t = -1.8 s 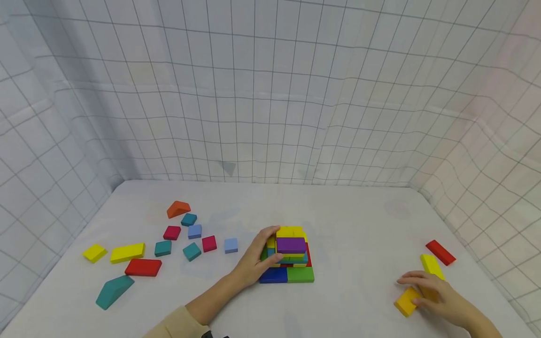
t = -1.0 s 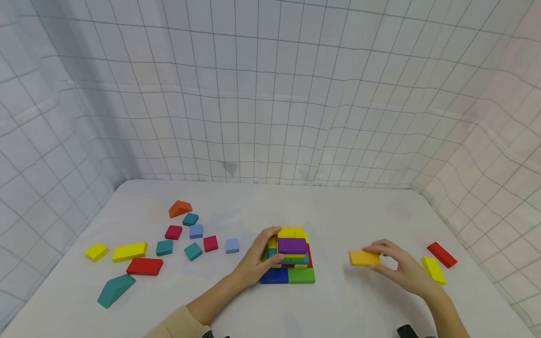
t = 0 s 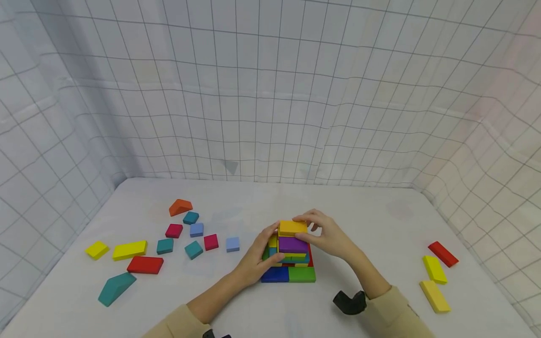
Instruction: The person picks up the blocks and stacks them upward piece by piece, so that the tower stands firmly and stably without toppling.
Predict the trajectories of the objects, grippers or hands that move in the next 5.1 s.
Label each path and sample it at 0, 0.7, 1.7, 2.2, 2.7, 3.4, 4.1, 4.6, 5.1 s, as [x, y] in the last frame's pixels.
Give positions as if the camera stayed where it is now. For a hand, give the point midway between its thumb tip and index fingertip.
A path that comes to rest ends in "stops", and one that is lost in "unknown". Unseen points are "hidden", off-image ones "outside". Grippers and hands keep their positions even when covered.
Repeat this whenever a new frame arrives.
pale yellow rectangular block: [435, 297] [435, 297] [435, 295] [423, 284] [336, 245] [294, 241] stops
right hand: [286, 229] [295, 224] [421, 286] [410, 280] [328, 247] [286, 246] [292, 236] [379, 237] [424, 271]

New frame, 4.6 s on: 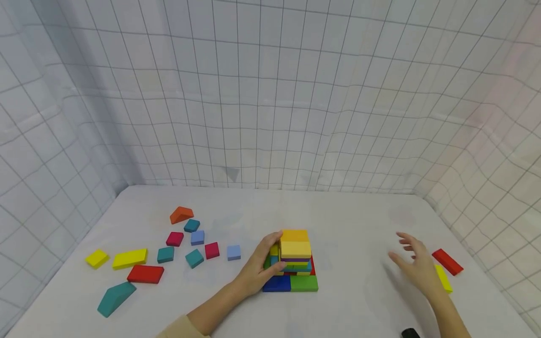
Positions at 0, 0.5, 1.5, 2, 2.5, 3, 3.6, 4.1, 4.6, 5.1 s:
bright yellow rectangular block: [443, 278] [440, 277] [374, 229] [309, 228] [294, 232] stops
red rectangular block: [447, 262] [447, 262] [447, 262] [447, 262] [447, 262] [447, 262] [446, 261] [440, 254] [345, 233] [302, 247]
right hand: [382, 244] [428, 278] [368, 234] [307, 231] [292, 234] [343, 223] [439, 262] [436, 257] [346, 240] [304, 252]

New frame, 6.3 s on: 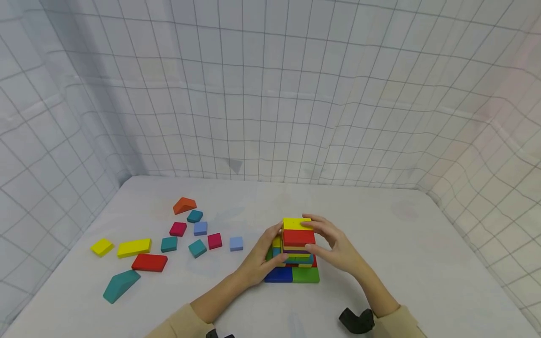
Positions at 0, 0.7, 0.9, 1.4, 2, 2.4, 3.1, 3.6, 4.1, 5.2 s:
light blue square block: [236, 243] [236, 243] [236, 243] [254, 222] [291, 220] stops
magenta square block: [215, 240] [215, 240] [215, 240] [215, 240] [215, 240] [215, 240] [215, 240] [213, 241] [213, 243] [281, 205]
left hand: [276, 239] [236, 239] [229, 242] [248, 224] [284, 221] [284, 221] [217, 240] [209, 242] [207, 243] [273, 208]

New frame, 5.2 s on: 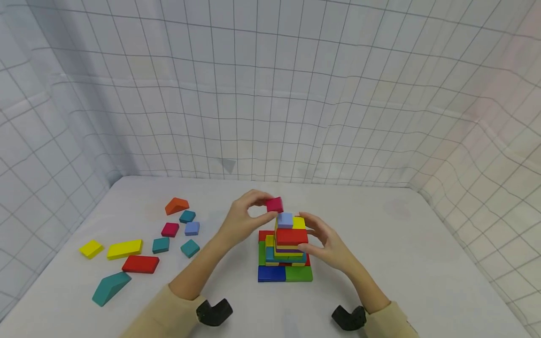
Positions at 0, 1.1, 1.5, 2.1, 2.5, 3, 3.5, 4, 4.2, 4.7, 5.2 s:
magenta square block: [274, 205] [300, 219] stops
teal square block: [190, 248] [190, 248] [190, 248] [190, 248] [190, 248] [189, 249] [241, 231] [283, 234] stops
left hand: [266, 208] [290, 220] [288, 220] [266, 221] [206, 239] [185, 249] [234, 234] [276, 238] [278, 238] [279, 236] [277, 234]

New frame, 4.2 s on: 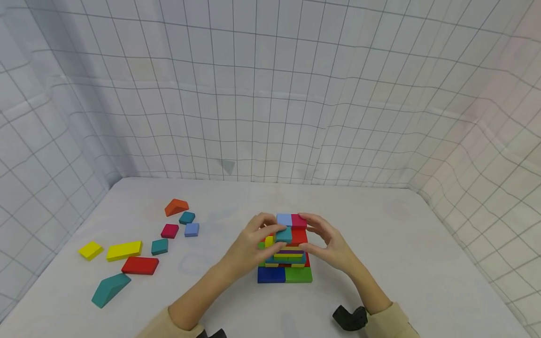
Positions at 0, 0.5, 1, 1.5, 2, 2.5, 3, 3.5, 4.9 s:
light blue square block: [191, 229] [191, 229] [191, 229] [191, 229] [199, 232] [218, 227] [293, 227] [302, 233] [301, 233]
left hand: [277, 239] [278, 237] [276, 235] [201, 224] [195, 231] [211, 229] [283, 232] [294, 238] [271, 228]

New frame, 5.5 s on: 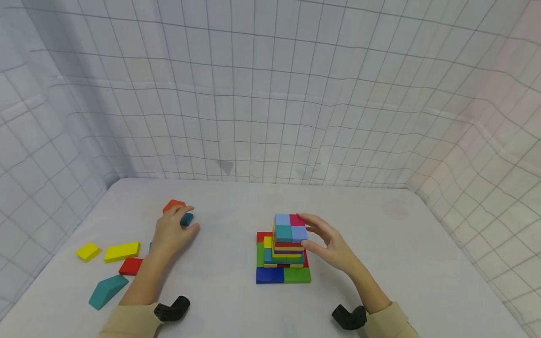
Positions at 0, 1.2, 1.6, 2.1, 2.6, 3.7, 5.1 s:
teal blue square block: [187, 219] [278, 211] [283, 217] stops
magenta square block: [166, 231] [166, 231] [166, 231] [166, 231] [166, 231] [205, 223] [301, 216]
left hand: [189, 216] [270, 214] [276, 220] [276, 218] [211, 225] [199, 224] [293, 219]

